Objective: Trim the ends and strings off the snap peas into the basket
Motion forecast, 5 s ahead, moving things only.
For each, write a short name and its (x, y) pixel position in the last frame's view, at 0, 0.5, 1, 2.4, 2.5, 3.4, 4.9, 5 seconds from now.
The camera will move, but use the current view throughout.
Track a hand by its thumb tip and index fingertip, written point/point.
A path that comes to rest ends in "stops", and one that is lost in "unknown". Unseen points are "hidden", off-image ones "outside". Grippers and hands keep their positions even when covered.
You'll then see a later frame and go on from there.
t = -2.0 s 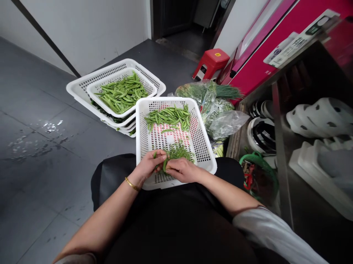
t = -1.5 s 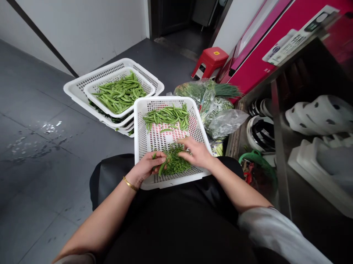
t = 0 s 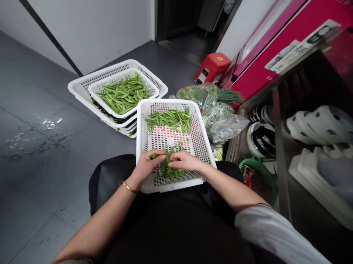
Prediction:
handful of snap peas: (153, 156) (157, 158) (148, 153) (154, 153) (155, 155) (159, 163) (155, 161) (155, 161)
green snap pea pod: (167, 156) (169, 162) (164, 156) (166, 152) (167, 155) (169, 167) hidden hidden
left hand: (166, 156)/(165, 154) (169, 163)/(166, 160) (160, 152)/(157, 153) (166, 152)/(164, 151) (167, 154)/(164, 154) (171, 170)/(171, 172) (166, 156)/(162, 158) (166, 157)/(162, 158)
right hand: (169, 163)/(171, 165) (171, 155)/(173, 157) (173, 158)/(173, 155) (170, 152)/(172, 154) (168, 160)/(171, 163) (173, 170)/(175, 168) (175, 163)/(168, 156) (177, 163)/(173, 159)

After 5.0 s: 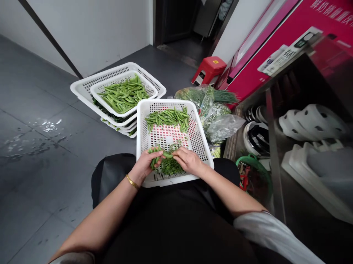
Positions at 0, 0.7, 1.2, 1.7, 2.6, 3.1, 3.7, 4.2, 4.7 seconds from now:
handful of snap peas: (154, 156) (158, 163) (160, 156) (148, 151) (149, 150) (150, 151) (156, 158) (156, 163) (163, 165)
green snap pea pod: (168, 155) (165, 163) (167, 153) hidden hidden hidden hidden hidden hidden
green snap pea pod: hidden hidden hidden (172, 128) (161, 155) (162, 157) (165, 159) (164, 165) (171, 163)
left hand: (164, 152)/(161, 154) (167, 161)/(168, 162) (170, 156)/(167, 158) (151, 145)/(152, 141) (159, 145)/(157, 148) (161, 146)/(160, 147) (168, 151)/(165, 155) (169, 158)/(170, 161) (171, 165)/(174, 165)
right hand: (175, 158)/(171, 154) (183, 152)/(181, 148) (170, 147)/(170, 155) (171, 132)/(172, 130) (170, 159)/(169, 157) (168, 162)/(167, 161) (168, 164)/(169, 167) (180, 153)/(177, 148) (175, 155)/(178, 163)

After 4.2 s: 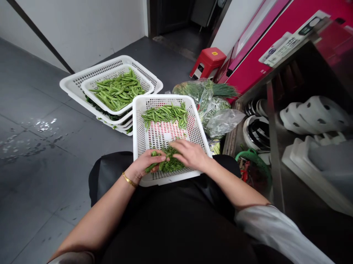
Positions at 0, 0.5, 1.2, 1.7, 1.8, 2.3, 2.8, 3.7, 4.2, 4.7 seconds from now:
handful of snap peas: (153, 162) (160, 164) (145, 155) (150, 159) (150, 159) (151, 166) (158, 165) (140, 151) (154, 161) (153, 161)
green snap pea pod: (162, 164) (169, 162) hidden hidden hidden hidden hidden hidden hidden hidden
green snap pea pod: hidden hidden (172, 126) (163, 156) (165, 159) (165, 173) (166, 174) hidden hidden hidden
green snap pea pod: hidden hidden hidden hidden hidden hidden hidden (179, 127) (168, 157) (163, 162)
left hand: (167, 157)/(168, 160) (169, 164)/(172, 164) (159, 148)/(157, 150) (163, 150)/(159, 152) (164, 152)/(160, 154) (167, 162)/(165, 164) (171, 170)/(169, 169) (138, 142)/(145, 145) (167, 155)/(166, 152) (166, 155)/(162, 157)
right hand: (178, 152)/(175, 146) (173, 154)/(176, 161) (176, 127)/(179, 127) (167, 162)/(169, 161) (170, 163)/(172, 163) (184, 146)/(186, 149) (173, 166)/(175, 167) (177, 128)/(181, 128) (169, 155)/(171, 160) (166, 168)/(171, 171)

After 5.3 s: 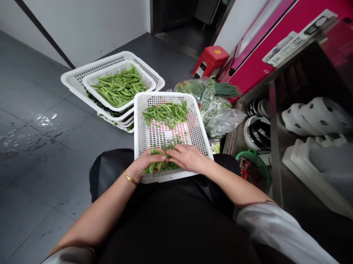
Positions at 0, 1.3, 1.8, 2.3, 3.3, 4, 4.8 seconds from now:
green snap pea pod: hidden (174, 121) (170, 146) (166, 159) (140, 137) hidden hidden
green snap pea pod: hidden hidden hidden hidden hidden (166, 144) (163, 138)
left hand: (167, 157)/(166, 160) (109, 61)/(115, 65) (170, 140)/(170, 142) (173, 150)/(174, 154) (145, 128)/(147, 129) (168, 141)/(165, 144) (159, 133)/(159, 136)
right hand: (173, 156)/(172, 152) (177, 121)/(177, 121) (175, 151)/(172, 151) (201, 132)/(196, 135) (175, 144)/(175, 141) (168, 151)/(169, 148) (181, 138)/(181, 133)

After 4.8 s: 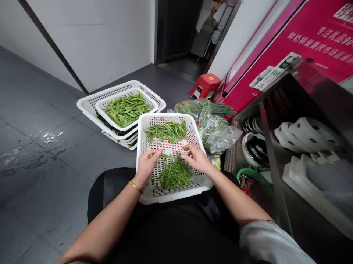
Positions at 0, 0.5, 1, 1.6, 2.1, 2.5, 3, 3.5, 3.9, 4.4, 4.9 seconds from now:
green snap pea pod: (165, 155) (170, 162) hidden hidden hidden hidden hidden hidden hidden hidden hidden
handful of snap peas: (152, 155) (163, 166) (151, 157) (156, 158) (158, 161) (156, 159) (160, 164) (166, 177) (140, 154) (157, 164) (156, 159)
green snap pea pod: hidden hidden (178, 142) (167, 160) (167, 163) (167, 163) (167, 172) (173, 177) hidden hidden hidden
green snap pea pod: hidden hidden hidden hidden hidden hidden hidden hidden hidden (172, 146) (167, 163)
left hand: (161, 152)/(161, 154) (175, 166)/(173, 173) (152, 151)/(159, 155) (167, 157)/(164, 163) (169, 162)/(169, 165) (167, 158)/(163, 163) (170, 167)/(166, 168) (176, 181)/(172, 181) (144, 147)/(147, 148) (166, 154)/(165, 158) (169, 157)/(165, 159)
right hand: (182, 156)/(182, 151) (171, 160)/(173, 164) (179, 147)/(179, 143) (170, 163)/(173, 165) (191, 149)/(191, 154) (171, 167)/(172, 166) (200, 147)/(197, 149) (173, 174)/(176, 178) (179, 162)/(178, 159) (171, 149)/(171, 147) (170, 169)/(171, 170)

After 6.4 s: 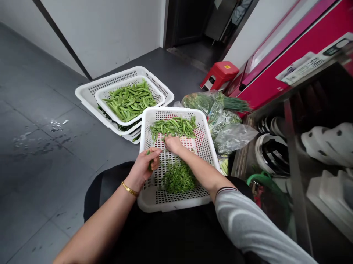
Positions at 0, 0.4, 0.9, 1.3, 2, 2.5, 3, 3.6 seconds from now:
handful of snap peas: (149, 160) (157, 159) (155, 168) (152, 158) (168, 171) (172, 177) (163, 166) (175, 182)
green snap pea pod: (164, 139) (173, 157) hidden hidden hidden hidden hidden hidden
green snap pea pod: hidden hidden hidden (173, 174) (176, 171) (179, 177) (173, 171) (185, 177)
left hand: (161, 152)/(160, 152) (172, 158)/(170, 158) (163, 153)/(163, 156) (167, 157)/(165, 162) (182, 176)/(179, 168) (185, 186)/(184, 158) (177, 163)/(171, 150) (184, 181)/(186, 182)
right hand: (166, 142)/(166, 140) (173, 162)/(176, 163) (187, 158)/(186, 156) (177, 179)/(177, 178) (176, 184)/(177, 185) (186, 181)/(182, 179) (187, 176)/(188, 181) (188, 179)/(187, 180)

